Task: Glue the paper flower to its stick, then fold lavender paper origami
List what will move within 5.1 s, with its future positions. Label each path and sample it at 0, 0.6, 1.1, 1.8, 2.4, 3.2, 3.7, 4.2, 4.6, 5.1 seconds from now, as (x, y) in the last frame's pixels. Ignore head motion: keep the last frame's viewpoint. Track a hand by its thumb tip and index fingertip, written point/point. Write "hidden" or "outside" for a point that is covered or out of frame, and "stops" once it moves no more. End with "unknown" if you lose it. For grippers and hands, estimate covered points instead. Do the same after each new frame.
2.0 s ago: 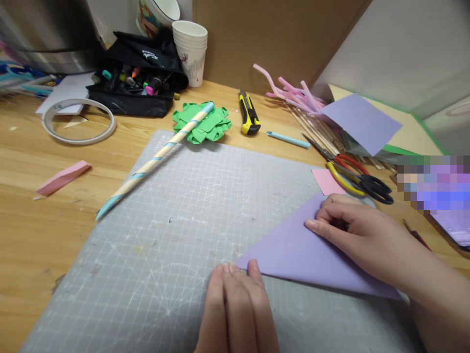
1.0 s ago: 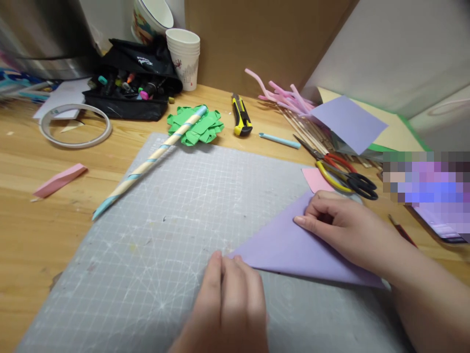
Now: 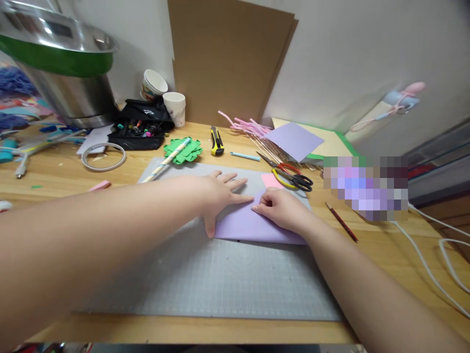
folded lavender paper sheet: (253, 222) (252, 222) (261, 220) (260, 220) (262, 222) (263, 211) (257, 204) (254, 214) (239, 206) (226, 204)
left hand: (206, 237)/(252, 200) (198, 236)/(253, 199) (198, 232)/(255, 201) (198, 236)/(254, 200) (198, 235)/(255, 200) (241, 234)/(235, 242) (230, 238)/(222, 253) (220, 234)/(213, 251) (217, 224)/(210, 239) (225, 228)/(223, 238)
right hand: (252, 206)/(265, 212) (255, 206)/(265, 211) (211, 267)/(211, 233) (249, 272)/(246, 242) (312, 281)/(304, 254) (277, 244)/(264, 234) (240, 247)/(237, 250) (293, 235)/(289, 239) (266, 226)/(256, 214) (236, 228)/(226, 228)

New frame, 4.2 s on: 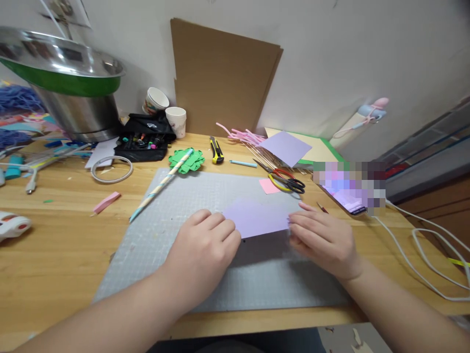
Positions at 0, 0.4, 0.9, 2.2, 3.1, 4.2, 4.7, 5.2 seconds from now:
folded lavender paper sheet: (258, 216) (246, 209) (233, 208) (230, 219) (235, 247) (220, 237) stops
left hand: (231, 235)/(227, 250) (227, 226)/(222, 240) (235, 229)/(233, 238) (204, 221)/(217, 204) (201, 267)/(203, 270) (233, 290)/(238, 262) (233, 291)/(237, 261) (224, 289)/(228, 264)
right hand: (293, 232)/(290, 236) (270, 225)/(261, 215) (244, 229)/(235, 229) (268, 217)/(256, 217) (267, 258)/(267, 260) (235, 231)/(240, 245) stops

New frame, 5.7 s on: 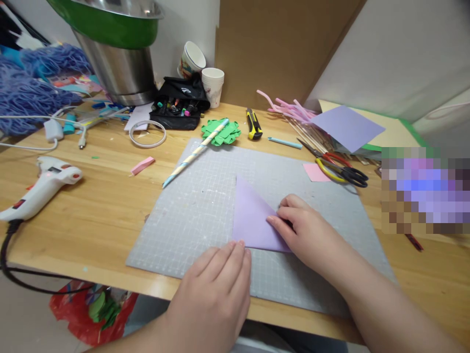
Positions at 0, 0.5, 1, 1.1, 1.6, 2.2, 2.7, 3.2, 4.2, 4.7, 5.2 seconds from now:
folded lavender paper sheet: (253, 221) (254, 219) (262, 219) (264, 220) (265, 219) (264, 220) (270, 222) (274, 225) (269, 261) (270, 262) (270, 237)
left hand: (247, 280)/(254, 255) (232, 274)/(246, 247) (234, 273)/(251, 247) (235, 273)/(253, 245) (236, 273)/(252, 249) (239, 271)/(254, 245) (251, 250)/(252, 238) (258, 240)/(258, 233) (232, 275)/(256, 259) (237, 274)/(257, 257) (243, 252)/(247, 250)
right hand: (270, 215)/(277, 232) (272, 216)/(274, 217) (248, 281)/(245, 244) (258, 278)/(251, 245) (250, 285)/(245, 240) (318, 282)/(304, 250) (335, 248)/(321, 234) (308, 252)/(298, 223) (326, 273)/(323, 252) (320, 264)/(314, 263) (315, 253)/(313, 259)

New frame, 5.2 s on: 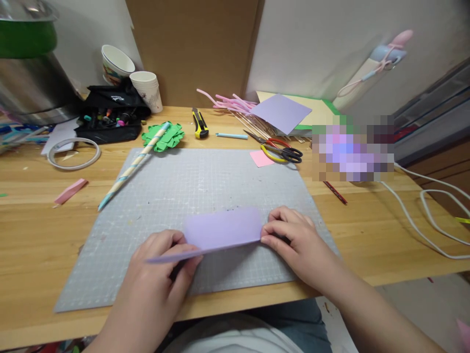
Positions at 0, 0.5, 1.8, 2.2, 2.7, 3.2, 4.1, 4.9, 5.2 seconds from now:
folded lavender paper sheet: (222, 233) (210, 221) (200, 202) (200, 202) (200, 202) (201, 201) (202, 202) stops
left hand: (193, 257)/(199, 253) (200, 240)/(185, 222) (254, 225)/(252, 231) (253, 225)/(252, 232) (250, 224)/(250, 233) (251, 223)/(251, 233) (254, 224)/(255, 232) (261, 231)/(261, 235) (261, 231)/(261, 234)
right hand: (263, 235)/(263, 241) (262, 233)/(262, 239) (277, 265)/(257, 245) (273, 267)/(254, 239) (266, 269)/(246, 239) (266, 267)/(249, 238) (277, 265)/(265, 243) (291, 246)/(263, 226) (285, 229)/(256, 221)

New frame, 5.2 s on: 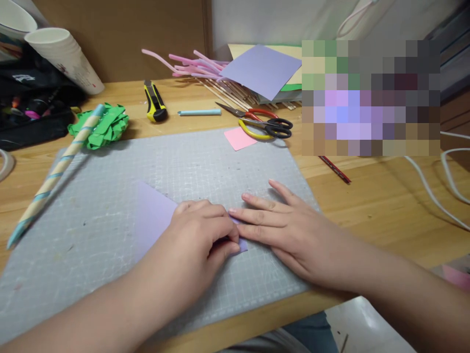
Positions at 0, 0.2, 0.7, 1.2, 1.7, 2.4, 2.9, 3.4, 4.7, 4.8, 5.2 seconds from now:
folded lavender paper sheet: (156, 218) (158, 217) (162, 216) (171, 223) (174, 223) (173, 225) (173, 225) (175, 224) (172, 227) (171, 228) (161, 228)
left hand: (239, 242)/(239, 248) (238, 242)/(239, 251) (239, 239)/(241, 250) (229, 252)/(240, 246) (220, 281)/(245, 248) (221, 284)/(245, 247) (218, 283)/(244, 249) (217, 286)/(244, 256) (231, 299)/(249, 252) (229, 299)/(249, 253) (237, 293)/(235, 275)
right hand: (270, 235)/(231, 230) (263, 227)/(233, 232) (259, 227)/(235, 232) (260, 226)/(235, 232) (259, 228)/(234, 233) (258, 226)/(234, 231) (258, 226)/(235, 232) (258, 226)/(236, 231) (267, 257)/(241, 245) (269, 269)/(243, 250) (257, 286)/(238, 257)

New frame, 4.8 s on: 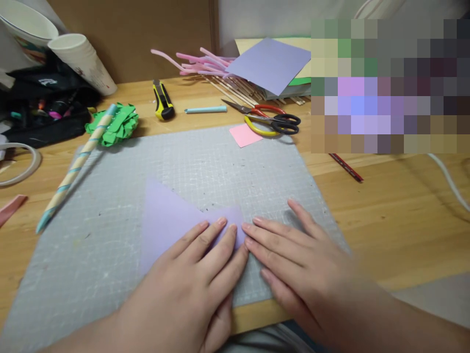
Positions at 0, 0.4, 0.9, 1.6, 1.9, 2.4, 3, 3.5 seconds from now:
folded lavender paper sheet: (175, 222) (166, 221) (185, 229) (185, 237) (175, 241) (178, 237) (171, 237) (178, 232)
left hand: (229, 291)/(250, 248) (236, 286)/(236, 269) (177, 286)/(175, 296) (96, 327)/(111, 330) (170, 342)/(183, 289) (180, 345)/(187, 287) (179, 340)/(185, 290) (177, 318)/(179, 266)
right hand: (268, 265)/(244, 245) (257, 280)/(239, 252) (257, 282)/(238, 254) (255, 284)/(236, 258) (211, 248)/(212, 233) (195, 232)/(213, 243) (178, 291)/(167, 270) (258, 267)/(245, 251)

